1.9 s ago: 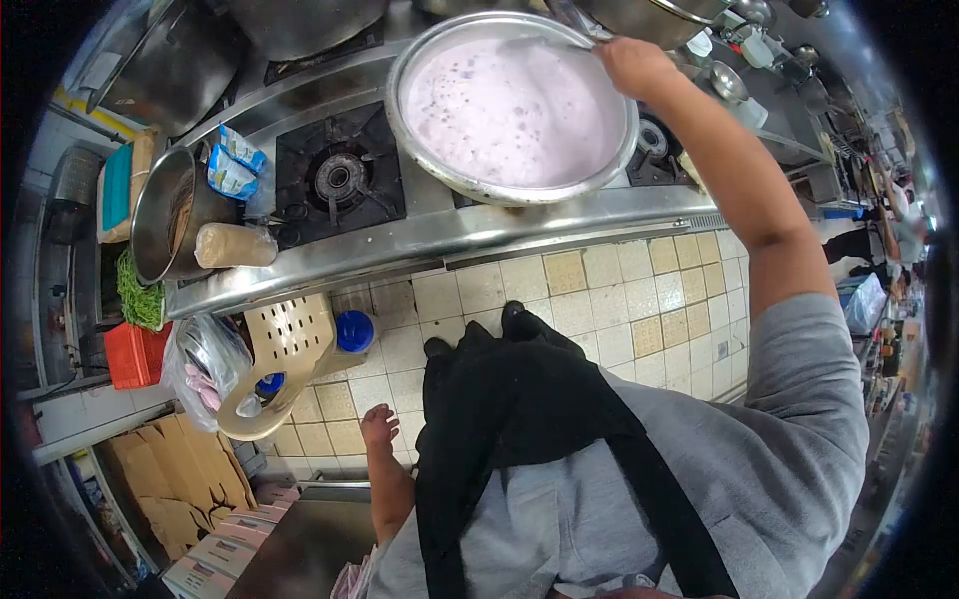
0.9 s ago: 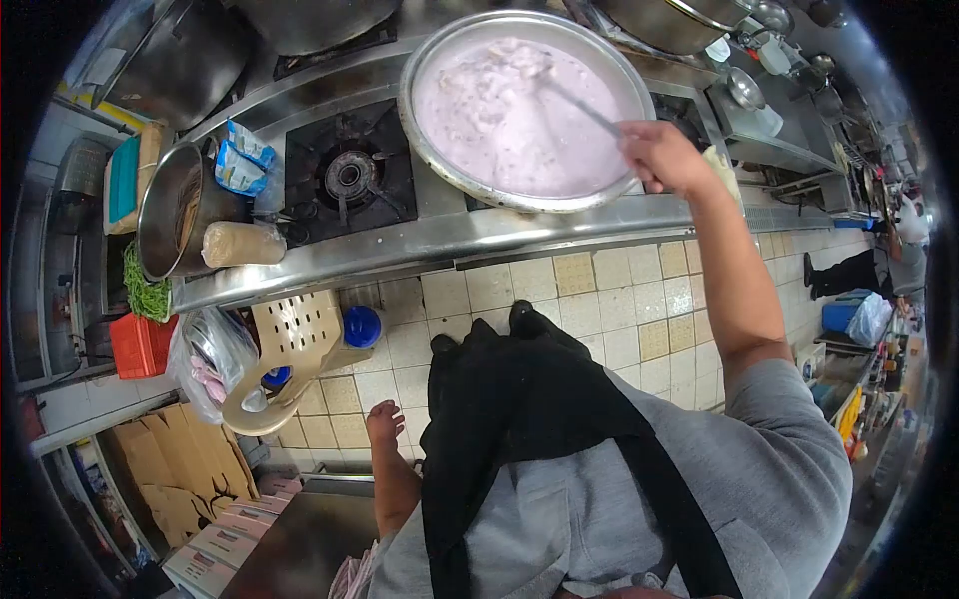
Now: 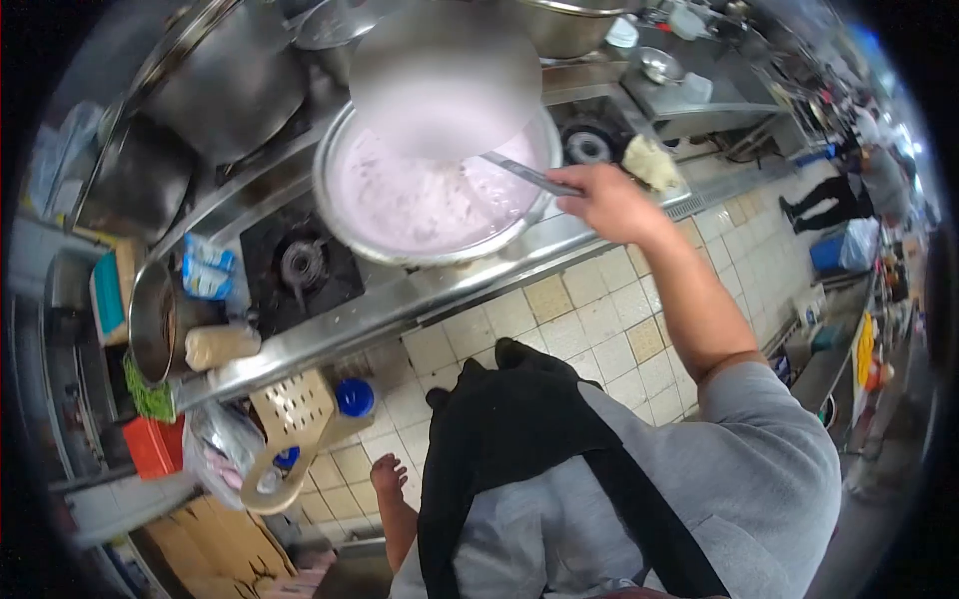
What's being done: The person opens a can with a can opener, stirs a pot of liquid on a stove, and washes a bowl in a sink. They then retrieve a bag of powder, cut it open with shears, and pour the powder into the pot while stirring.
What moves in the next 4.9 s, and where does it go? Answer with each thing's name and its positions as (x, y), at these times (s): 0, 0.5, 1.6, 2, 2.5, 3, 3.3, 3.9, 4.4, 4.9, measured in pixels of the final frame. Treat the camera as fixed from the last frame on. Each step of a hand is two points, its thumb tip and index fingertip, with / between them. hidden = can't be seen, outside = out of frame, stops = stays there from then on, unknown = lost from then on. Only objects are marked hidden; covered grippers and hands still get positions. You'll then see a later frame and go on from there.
long metal ladle: (521, 171) (496, 182) stops
small steel bowl: (659, 66) (659, 66) (672, 78) (617, 43) (290, 278) (285, 252) stops
clear plastic bag of tan powder: (222, 346) (222, 346) (222, 346) (222, 346) (222, 346) (212, 346) (210, 345) (280, 296) (292, 295) (285, 291)
left hand: (389, 455)/(390, 453) (409, 440)/(407, 435) (474, 445)/(469, 449) (402, 455)/(394, 455) (254, 389)/(234, 396) (230, 337)/(199, 348) (224, 342)/(204, 337) (263, 277)/(285, 275) (268, 268)/(294, 269) (259, 262)/(286, 263)
right hand: (566, 204)/(552, 176) (629, 161)/(630, 158) (674, 84)/(669, 86) (659, 77)/(644, 78) (319, 308)/(326, 292) (299, 280)/(300, 260) (268, 332)/(258, 281) (262, 309)/(288, 294) (272, 287)/(294, 294) (262, 286)/(287, 293)

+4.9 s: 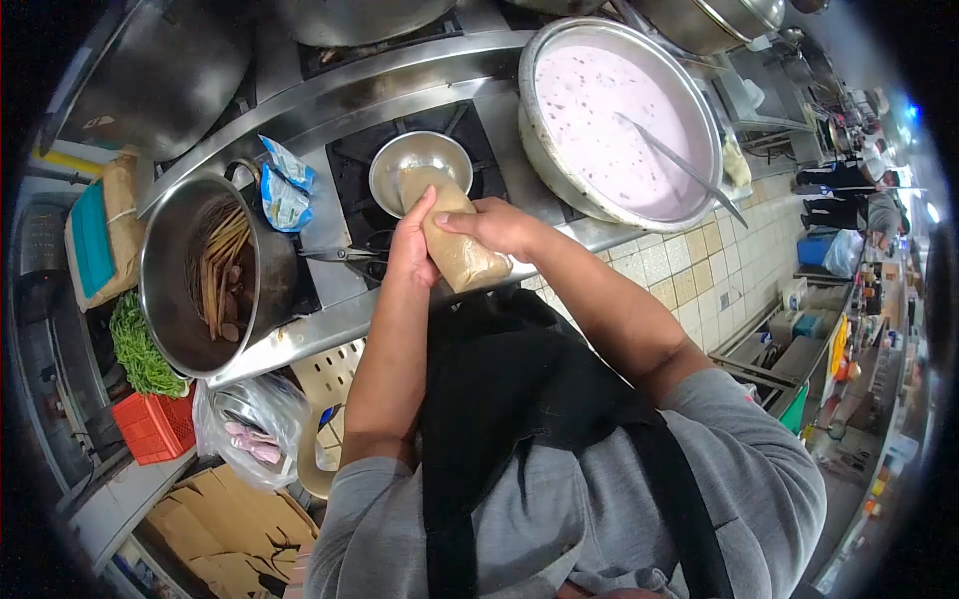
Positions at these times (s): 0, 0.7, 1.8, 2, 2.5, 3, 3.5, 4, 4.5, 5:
clear plastic bag of tan powder: (453, 229) (460, 224) (471, 213) (469, 214) (475, 217) (467, 227) (475, 213) (375, 123) (316, 114) (312, 108)
left hand: (426, 186)/(451, 192) (409, 175)/(449, 175) (434, 177)/(451, 175) (427, 175)/(450, 171) (438, 176)/(459, 166) (467, 210)/(461, 181) (487, 220)/(463, 170) (356, 86)/(359, 76) (289, 72)/(300, 75) (305, 103)/(274, 110)
right hand: (440, 221)/(450, 231) (449, 213)/(452, 217) (449, 205)/(461, 205) (449, 206)/(461, 202) (458, 214)/(469, 200) (473, 258)/(475, 220) (481, 259)/(481, 216) (381, 175)/(387, 121) (682, 144)/(693, 123) (699, 198)/(706, 189)

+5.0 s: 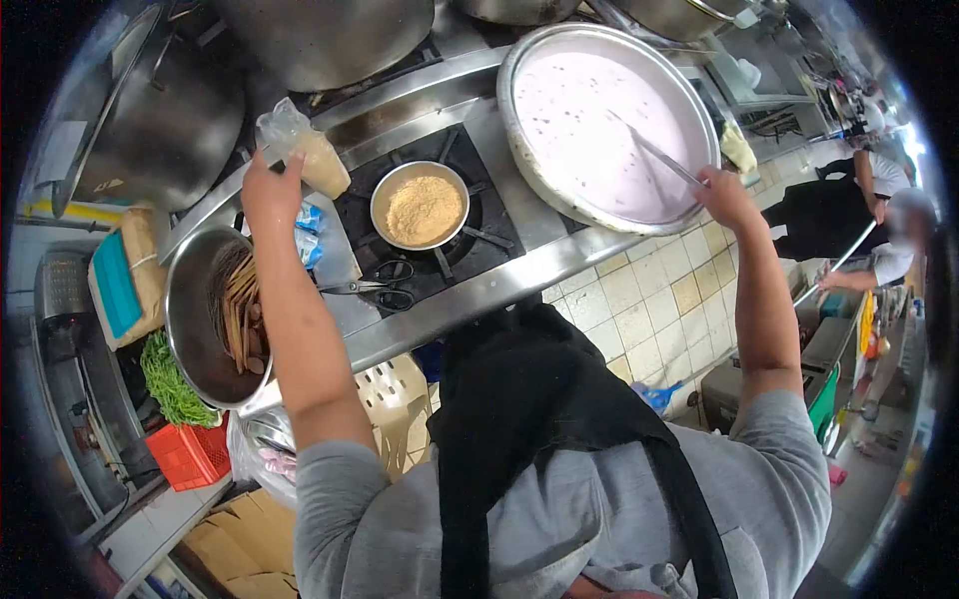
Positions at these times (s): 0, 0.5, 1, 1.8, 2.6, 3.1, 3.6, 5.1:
long metal ladle: (665, 157) (717, 204) (670, 157) (766, 159) (750, 178) (685, 127) (740, 204) (723, 124)
small steel bowl: (420, 205) (421, 207) (453, 151) (676, 62) (646, 97) (614, 83) (529, 155) (513, 274)
left hand: (298, 153)/(271, 160) (388, 230)/(385, 232) (401, 193)/(397, 192) (611, 76)/(615, 63) (585, 84)/(581, 68) (545, 112)/(537, 112) (461, 198)/(452, 204) (455, 324)/(444, 335)
right hand: (697, 194)/(703, 182) (779, 262)/(772, 233) (710, 192)/(704, 177) (802, 233)/(798, 209) (781, 235)/(774, 216) (711, 170)/(701, 152) (788, 241)/(776, 220) (738, 149)/(730, 144)

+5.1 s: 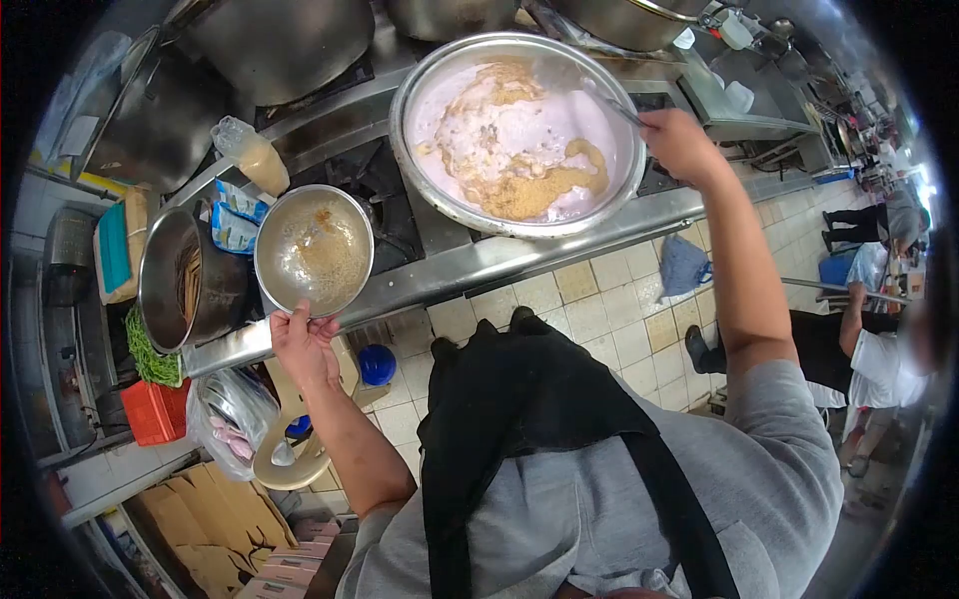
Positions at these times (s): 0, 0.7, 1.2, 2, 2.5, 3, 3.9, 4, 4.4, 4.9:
long metal ladle: (614, 106) (574, 148) (598, 170) (643, 191) (620, 180) (598, 171) (540, 164) (581, 165) (591, 156) (630, 148)
small steel bowl: (313, 252) (308, 264) (392, 134) (518, 103) (488, 100) (333, 168) (305, 285) (307, 282) (308, 264) (301, 284)
left hand: (301, 300)/(294, 308) (297, 312)/(292, 323) (358, 181)/(344, 193) (469, 126)/(455, 136) (438, 120)/(434, 119) (319, 217)/(312, 228) (300, 326)/(296, 332) (302, 323)/(297, 330) (302, 308)/(298, 316) (301, 328)/(296, 334)
right hand: (641, 136)/(638, 134) (666, 175)/(638, 155) (646, 201)/(637, 182) (482, 98)/(486, 87) (521, 142)/(517, 145) (625, 195)/(637, 181) (615, 190)/(601, 173) (675, 207)/(657, 187) (652, 195)/(636, 174) (653, 163)/(657, 161)

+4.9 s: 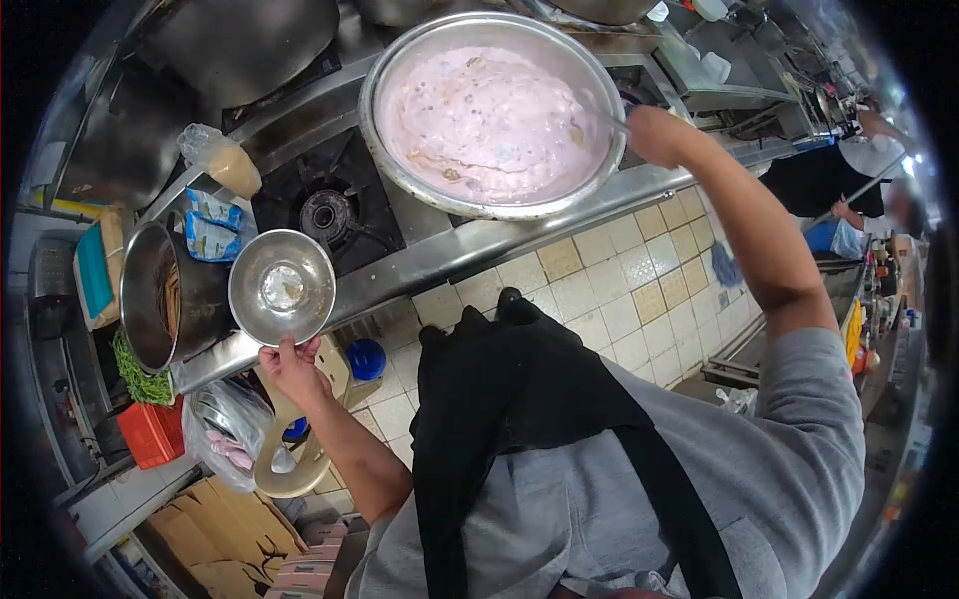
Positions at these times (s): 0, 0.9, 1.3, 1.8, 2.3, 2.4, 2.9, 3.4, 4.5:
long metal ladle: (611, 121) (531, 68) (511, 144) (569, 80) (563, 163) (567, 151) (537, 129) (588, 124) (597, 102)
small steel bowl: (282, 288) (267, 312) (270, 310) (272, 298) (285, 284) (283, 280) (285, 291) (283, 285) (280, 297)
left hand: (285, 332)/(281, 340) (273, 358)/(271, 366) (276, 357)/(274, 365) (277, 345)/(274, 354) (287, 333)/(283, 341) (286, 329)/(282, 338) (289, 341)/(284, 346) (285, 331)/(283, 340) (283, 341)/(281, 350)
right hand: (635, 136)/(639, 134) (560, 94)/(553, 81) (580, 158)/(549, 137) (609, 112)/(608, 106) (604, 175)/(585, 158) (640, 173)/(619, 152) (563, 149)/(562, 152) (649, 171)/(638, 153) (628, 123)/(628, 119)

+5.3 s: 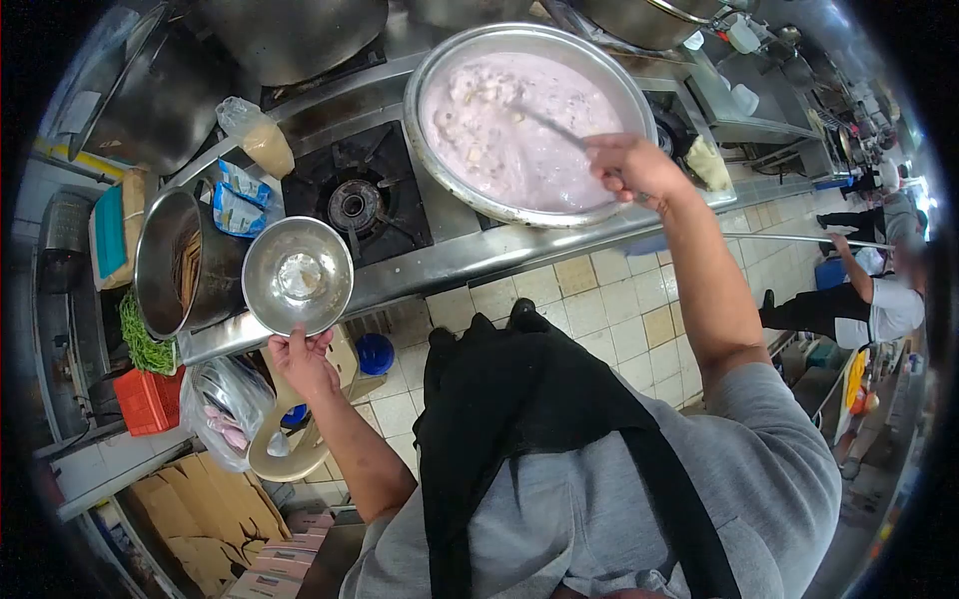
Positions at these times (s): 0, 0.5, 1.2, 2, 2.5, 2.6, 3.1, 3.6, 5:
long metal ladle: (557, 129) (529, 110) (637, 109) (584, 177) (604, 119) (580, 128) (560, 160) (600, 155) (561, 189)
small steel bowl: (297, 276) (301, 270) (311, 257) (317, 257) (311, 265) (309, 268) (310, 268) (313, 260) (302, 268)
left hand: (296, 322)/(291, 332) (299, 318)/(294, 326) (306, 304)/(302, 314) (311, 306)/(306, 313) (307, 314)/(302, 322) (307, 316)/(301, 323) (307, 316)/(301, 324) (310, 308)/(305, 316) (299, 315)/(295, 324)
right hand: (595, 158)/(585, 147) (574, 138)/(559, 124) (689, 151)/(679, 134) (640, 214)/(617, 198) (624, 155)/(622, 149) (594, 153)/(591, 153) (600, 182)/(584, 177) (650, 195)/(631, 184) (588, 203)/(576, 200)

